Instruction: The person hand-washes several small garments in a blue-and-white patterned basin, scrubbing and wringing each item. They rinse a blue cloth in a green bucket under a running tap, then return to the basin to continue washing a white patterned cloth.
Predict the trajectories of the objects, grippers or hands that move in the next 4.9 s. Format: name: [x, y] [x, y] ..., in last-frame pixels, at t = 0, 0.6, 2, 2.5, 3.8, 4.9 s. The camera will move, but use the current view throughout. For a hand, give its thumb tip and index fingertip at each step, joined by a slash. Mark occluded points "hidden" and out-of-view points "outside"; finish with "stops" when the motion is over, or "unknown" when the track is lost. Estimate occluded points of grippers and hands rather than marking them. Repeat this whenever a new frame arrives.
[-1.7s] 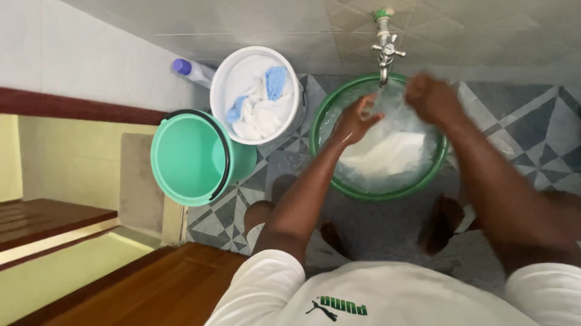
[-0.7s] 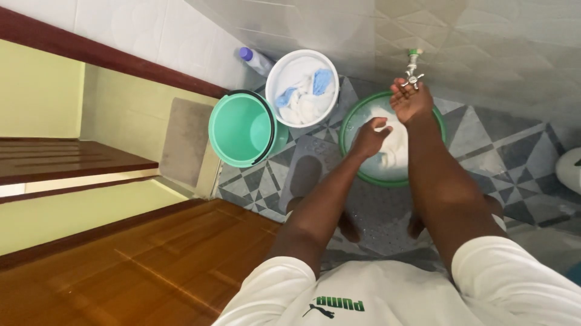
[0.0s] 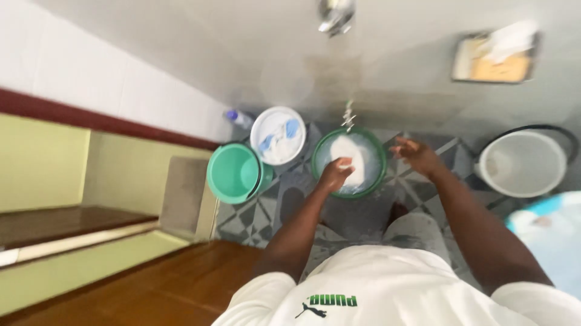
white cloth with blue print: hidden [551, 269] [551, 269] [555, 283] outside outside
left hand: [356, 166]/[351, 157] [422, 182]/[423, 170] outside outside/[580, 276] outside outside
right hand: [401, 149]/[399, 140] [550, 201]/[553, 187] outside [562, 287]/outside outside outside

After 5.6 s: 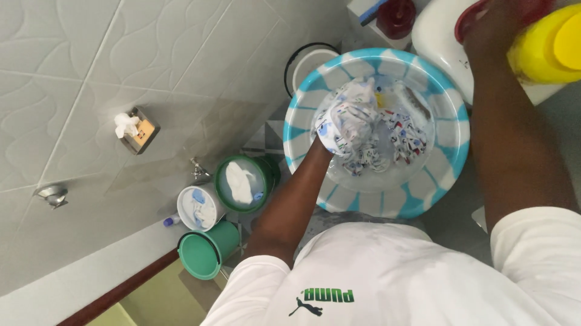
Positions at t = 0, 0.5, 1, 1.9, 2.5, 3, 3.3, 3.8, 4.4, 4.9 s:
white cloth with blue print: [350, 122] [348, 126] [336, 139] [324, 146] [356, 138] [346, 141] [364, 141] [354, 146] [330, 164] [328, 154]
small yellowish soap bar: [463, 37] [459, 33] [412, 71] [343, 127] [348, 134] [352, 140] [397, 115] [394, 124] [387, 142] [434, 137]
left hand: [344, 97]/[357, 95] [356, 99]/[368, 98] [333, 126]/[350, 119] [322, 130]/[334, 131] [364, 122]/[369, 125] [371, 104]/[373, 97] [373, 101]/[378, 103] [339, 136]/[350, 135] [331, 138]/[340, 137] [305, 93]/[307, 82]
right hand: [503, 23]/[510, 13] [462, 45]/[460, 30] [338, 144]/[339, 126] [326, 143]/[331, 127] [360, 118]/[358, 117] [342, 134]/[349, 137] [386, 109]/[384, 110] [364, 129]/[364, 110] [365, 141]/[371, 130] [416, 127]/[424, 123]

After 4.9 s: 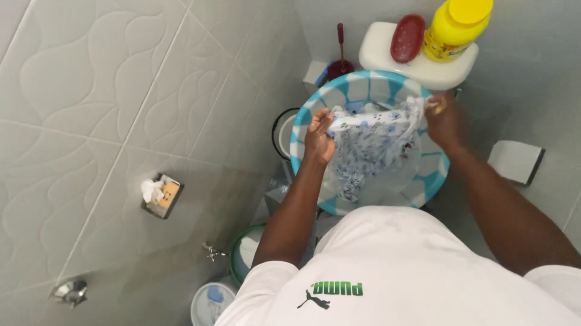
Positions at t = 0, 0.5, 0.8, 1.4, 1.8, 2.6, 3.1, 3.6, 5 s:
white cloth with blue print: [372, 140] [357, 141] [362, 140] [363, 141] [358, 141] [348, 102] [359, 143] [352, 146] [361, 142]
small yellowish soap bar: [438, 107] hidden hidden hidden hidden [347, 138] hidden hidden hidden
left hand: [332, 118]/[330, 112] [340, 135]/[350, 135] [342, 118]/[354, 123] [348, 127]/[361, 131] [350, 126]/[357, 128] [335, 117]/[343, 114] [356, 125]/[362, 125] [340, 126]/[350, 132] [351, 121]/[358, 128]
right hand: [421, 106]/[426, 103] [353, 130]/[356, 119] [346, 111]/[351, 116] [358, 120]/[354, 118] [356, 117]/[360, 120] [339, 133]/[345, 130] [357, 115]/[353, 119] [348, 137]/[349, 132] [354, 120]/[351, 125]

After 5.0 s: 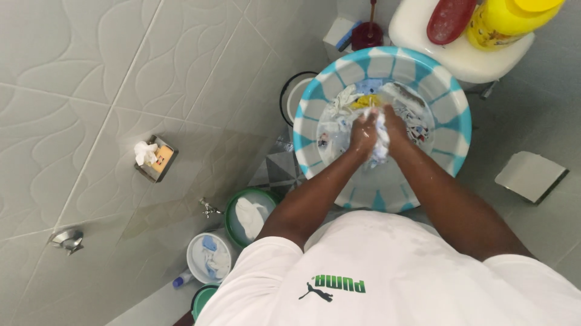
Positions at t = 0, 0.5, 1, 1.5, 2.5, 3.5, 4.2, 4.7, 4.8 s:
white cloth with blue print: [379, 136] [367, 134] [381, 113] [381, 140] [378, 135] [384, 145] [377, 150] [384, 142] [382, 141]
small yellowish soap bar: hidden [382, 122] [374, 129] hidden hidden hidden [393, 103] [400, 98] [396, 100]
right hand: [378, 110]/[373, 114] [369, 115]/[369, 121] [367, 123]/[377, 123] [378, 106]/[380, 108] [379, 119]/[378, 112] [379, 113]/[375, 115] [377, 104]/[383, 106] [385, 106]/[388, 98] [380, 110]/[384, 101]

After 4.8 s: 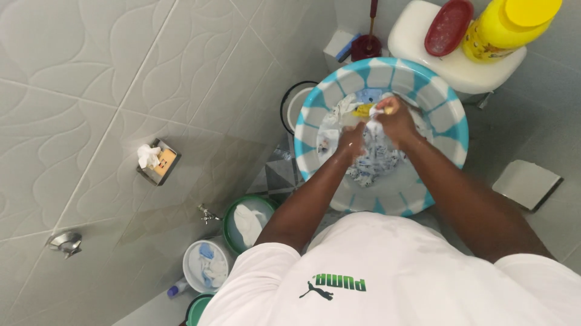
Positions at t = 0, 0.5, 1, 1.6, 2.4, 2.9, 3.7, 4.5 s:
white cloth with blue print: [376, 149] [381, 151] [379, 155] [377, 154] [376, 151] [379, 156] [377, 141] [396, 108]
small yellowish soap bar: [389, 110] hidden hidden hidden hidden hidden [418, 106] [520, 57]
left hand: [367, 123]/[367, 126] [375, 130]/[380, 136] [372, 117]/[382, 120] [369, 127]/[375, 130] [369, 125]/[375, 134] [369, 120]/[376, 116] [357, 102]/[355, 114] [342, 97]/[346, 89]
right hand: [374, 118]/[377, 110] [375, 125]/[371, 124] [376, 119]/[377, 122] [368, 132]/[368, 132] [373, 114]/[369, 114] [375, 104]/[374, 109] [400, 107]/[402, 100] [492, 58]/[509, 49]

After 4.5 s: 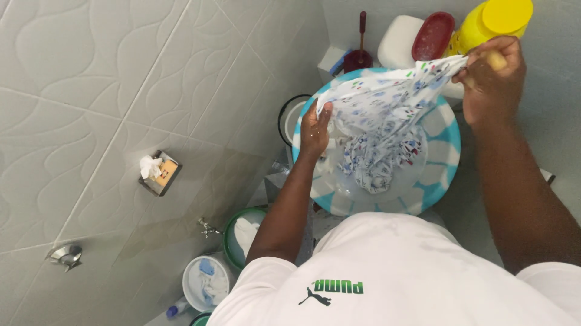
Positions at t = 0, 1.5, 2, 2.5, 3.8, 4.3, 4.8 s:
white cloth with blue print: [383, 113] [368, 133] [345, 147] [352, 156] [365, 159] [364, 149] [373, 155]
small yellowish soap bar: [494, 61] hidden [377, 162] hidden hidden hidden hidden
left hand: [332, 106]/[335, 98] [288, 120]/[294, 119] [368, 135]/[376, 137] [374, 158]/[377, 165] [361, 141]/[369, 154] [371, 133]/[375, 145] [362, 130]/[370, 136]
right hand: [469, 63]/[483, 54] [442, 104]/[444, 99] [369, 161]/[373, 157] [364, 148]/[361, 149] [360, 136]/[358, 130] [367, 124]/[362, 131] [369, 121]/[369, 129]

